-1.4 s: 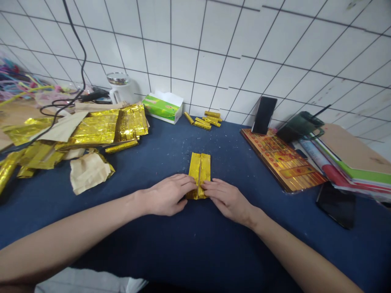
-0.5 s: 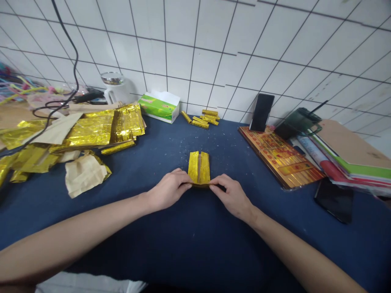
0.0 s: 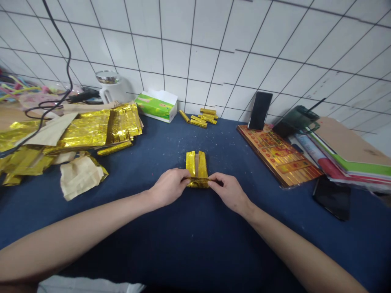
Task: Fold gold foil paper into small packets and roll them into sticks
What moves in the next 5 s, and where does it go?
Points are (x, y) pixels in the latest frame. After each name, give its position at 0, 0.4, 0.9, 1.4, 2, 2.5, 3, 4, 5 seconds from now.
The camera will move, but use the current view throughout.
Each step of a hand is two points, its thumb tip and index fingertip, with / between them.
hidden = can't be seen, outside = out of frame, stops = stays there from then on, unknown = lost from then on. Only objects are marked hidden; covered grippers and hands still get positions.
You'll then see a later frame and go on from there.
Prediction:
left hand: (187, 180)/(188, 185) (187, 180)/(188, 187) (186, 181)/(186, 184) (186, 180)/(186, 182) (186, 181)/(187, 182) (185, 181)/(189, 177) (193, 190)/(199, 185) (194, 204)/(201, 185) (194, 196)/(202, 179)
right hand: (210, 182)/(205, 183) (208, 184)/(206, 181) (207, 182)/(206, 180) (208, 181)/(207, 179) (207, 180)/(207, 179) (208, 180)/(207, 180) (208, 180)/(208, 180) (207, 180)/(203, 172) (204, 180)/(200, 174)

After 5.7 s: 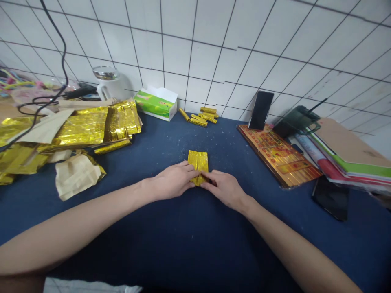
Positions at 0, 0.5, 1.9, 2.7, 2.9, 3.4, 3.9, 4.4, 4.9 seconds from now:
left hand: (194, 183)/(201, 178) (195, 185)/(200, 176) (194, 184)/(196, 183) (193, 183)/(198, 180) (192, 181)/(200, 171) (190, 179)/(203, 168) (190, 179)/(202, 175) stops
right hand: (202, 184)/(200, 179) (201, 185)/(202, 183) (206, 184)/(210, 191) (206, 183)/(204, 184) (206, 183)/(206, 184) (207, 184)/(202, 166) (206, 185)/(203, 172) (210, 177)/(209, 180) (210, 177)/(210, 181)

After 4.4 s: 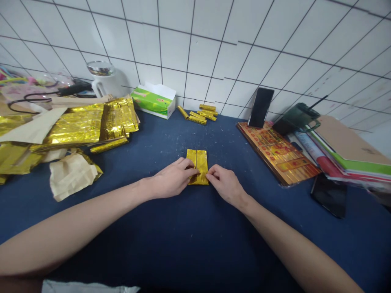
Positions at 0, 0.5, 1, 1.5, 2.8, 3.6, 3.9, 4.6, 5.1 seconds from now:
left hand: (189, 177)/(200, 174) (190, 178)/(199, 173) (189, 180)/(205, 179) (188, 187)/(201, 180) (197, 210)/(197, 185) (197, 209)/(201, 184) (198, 208)/(201, 185) (194, 210)/(195, 185) (198, 212)/(200, 185)
right hand: (209, 175)/(209, 178) (209, 175)/(210, 179) (208, 175)/(210, 179) (209, 176)/(209, 175) (209, 177)/(206, 177) (205, 198)/(198, 185) (203, 201)/(199, 185) (207, 199)/(204, 186) (208, 193)/(206, 185)

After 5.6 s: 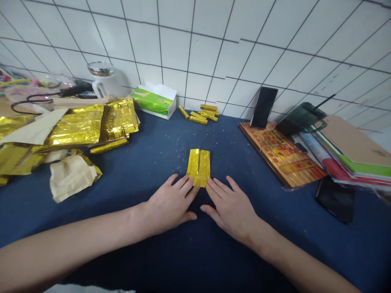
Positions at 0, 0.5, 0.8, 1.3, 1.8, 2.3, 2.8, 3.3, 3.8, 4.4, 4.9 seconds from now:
folded gold foil paper packet: (199, 168) (200, 169) (207, 172) (209, 173) stops
left hand: (198, 215)/(200, 188) (201, 218)/(201, 189) (200, 222)/(201, 187) (198, 225)/(204, 190) (198, 225)/(204, 192) (195, 225)/(201, 192) (194, 228)/(201, 192) (198, 229)/(202, 193) (196, 237)/(204, 197) (195, 235)/(203, 198) (194, 232)/(203, 198)
right hand: (203, 203)/(205, 185) (204, 205)/(204, 188) (201, 209)/(203, 193) (199, 209)/(196, 185) (194, 206)/(194, 177) (194, 213)/(195, 178) unknown

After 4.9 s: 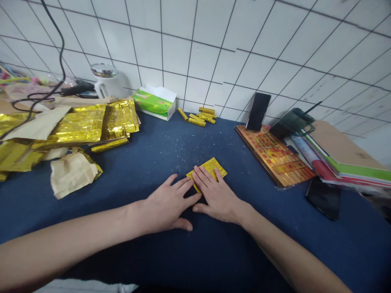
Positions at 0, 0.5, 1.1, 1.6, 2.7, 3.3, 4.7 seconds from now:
left hand: (192, 228)/(201, 195) (194, 223)/(194, 180) (193, 222)/(198, 182) (190, 227)/(202, 189) (193, 225)/(201, 189) (192, 227)/(201, 190) (195, 229)/(199, 199)

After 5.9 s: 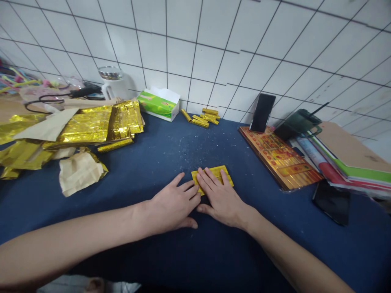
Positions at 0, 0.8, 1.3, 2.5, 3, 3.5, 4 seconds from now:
folded gold foil paper packet: (213, 180) (203, 182) (203, 182) (203, 190) stops
left hand: (200, 226)/(201, 198) (193, 200)/(195, 183) (193, 200)/(194, 183) (193, 200)/(196, 185) (193, 200)/(195, 184) (193, 201)/(195, 184) (195, 203)/(197, 181)
right hand: (195, 209)/(195, 177) (199, 215)/(199, 184) (199, 214)/(199, 184) (197, 216)/(195, 180) (197, 212)/(197, 178) (196, 215)/(195, 180) (196, 212)/(198, 179)

